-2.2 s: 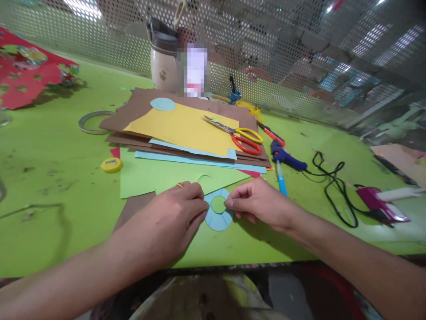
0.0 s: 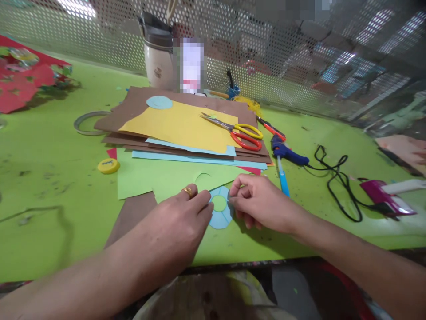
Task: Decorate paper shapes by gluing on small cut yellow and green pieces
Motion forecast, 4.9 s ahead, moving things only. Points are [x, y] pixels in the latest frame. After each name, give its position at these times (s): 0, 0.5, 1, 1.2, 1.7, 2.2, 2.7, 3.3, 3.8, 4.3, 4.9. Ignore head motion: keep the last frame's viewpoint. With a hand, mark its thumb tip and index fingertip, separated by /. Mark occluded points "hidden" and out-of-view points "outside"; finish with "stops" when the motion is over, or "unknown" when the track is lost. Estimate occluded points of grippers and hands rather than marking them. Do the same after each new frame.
large green paper sheet: [169, 176] [169, 176] [169, 176] [169, 176] [169, 176] [169, 176] [169, 176] [169, 176] [180, 181] [171, 177] [168, 173]
left hand: [204, 219]/[203, 228] [209, 218]/[215, 214] [221, 225]/[217, 214] [220, 226]/[216, 212] [219, 223]/[212, 216] [214, 222]/[206, 222] [221, 227]/[218, 221] [216, 231]/[211, 228] [163, 190]/[165, 193] [139, 190]/[135, 197] [159, 204]/[153, 221]
right hand: [232, 203]/[232, 201] [240, 211]/[226, 207] [238, 214]/[224, 205] [238, 217]/[223, 205] [236, 221]/[223, 212] [234, 216]/[224, 210] [235, 215]/[224, 210] [240, 208]/[228, 204] [232, 183]/[232, 184] [230, 173]/[227, 182] [232, 167]/[229, 176]

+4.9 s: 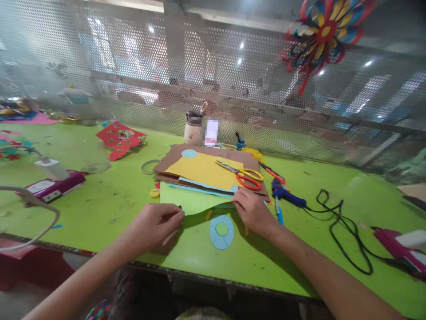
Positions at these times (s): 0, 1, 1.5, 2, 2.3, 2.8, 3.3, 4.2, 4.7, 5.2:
large green paper sheet: [193, 198] [190, 203] [156, 180] [196, 143] [195, 155] [192, 163] [196, 168] stops
left hand: [186, 216]/[181, 228] [178, 210]/[182, 201] unknown
right hand: [235, 199]/[234, 206] [235, 214]/[225, 212] [252, 180]/[238, 176] [260, 197]/[256, 189] [229, 232]/[226, 220] [223, 243]/[220, 207] [223, 254]/[223, 222] [224, 259]/[223, 229] [225, 255]/[224, 222] [226, 251]/[225, 221]

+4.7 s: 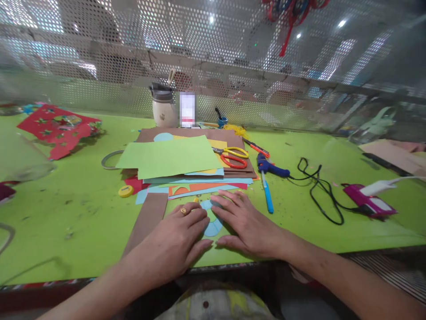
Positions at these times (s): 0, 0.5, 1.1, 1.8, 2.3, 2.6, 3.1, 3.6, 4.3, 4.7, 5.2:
left hand: [210, 239]/[211, 231] [210, 238]/[210, 232] [208, 237]/[208, 232] [203, 232]/[204, 232] [204, 230]/[203, 233] [204, 232]/[204, 232] [204, 233]/[204, 231] [193, 218]/[195, 202] [203, 235]/[210, 194] [206, 234]/[206, 201] [207, 234]/[205, 206]
right hand: [215, 246]/[211, 210] [216, 241]/[211, 210] [217, 243]/[212, 218] [214, 220]/[221, 220] [212, 223]/[222, 222] [221, 216]/[217, 216] [224, 231]/[214, 226] [231, 206]/[223, 199] [217, 208]/[211, 193] [206, 196]/[209, 192] [204, 196]/[206, 193]

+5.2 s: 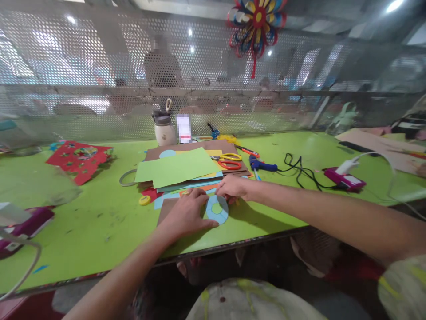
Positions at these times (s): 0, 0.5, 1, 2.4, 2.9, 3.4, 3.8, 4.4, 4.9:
blue paper disc with drawn lines: [217, 210] [219, 205] [217, 197] [212, 190] stops
small green paper circle: [217, 208] [219, 204] [217, 196] [212, 189] stops
left hand: [216, 223]/[212, 203] [217, 213]/[212, 196] [213, 191]/[216, 191] [205, 187]/[208, 188] [206, 186]/[205, 189] [204, 188]/[204, 189] [204, 185]/[202, 192] stops
right hand: [210, 194]/[211, 193] [216, 191]/[215, 190] [217, 186]/[217, 185] [216, 180]/[217, 188] [216, 179]/[220, 190] [215, 180]/[222, 191] [215, 180]/[221, 191] [216, 181]/[220, 191] [218, 183]/[220, 192]

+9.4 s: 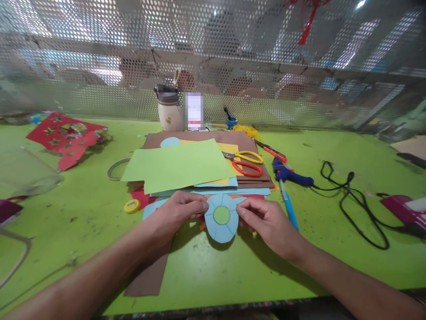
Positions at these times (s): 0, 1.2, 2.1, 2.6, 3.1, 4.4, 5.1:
blue paper disc with drawn lines: [222, 218] [222, 212] [223, 213] [227, 209] [210, 200] [229, 225] [227, 224]
small green paper circle: [222, 215] [222, 210] [223, 211] [227, 206] [210, 198] [229, 223] [227, 221]
dark blue hot glue gun: [288, 174] [288, 174] [288, 174] [288, 174] [288, 174] [282, 171] [307, 161]
left hand: [211, 206]/[210, 220] [208, 208]/[210, 209] [206, 206]/[207, 209] [192, 184]/[191, 183] [207, 197]/[207, 188] [228, 217]/[220, 212] [224, 211]/[220, 208]
right hand: [237, 208]/[239, 221] [232, 208]/[238, 221] [233, 206]/[238, 218] [236, 202]/[246, 211] [230, 190]/[235, 202] [283, 178]/[282, 170] [304, 170]/[299, 157]

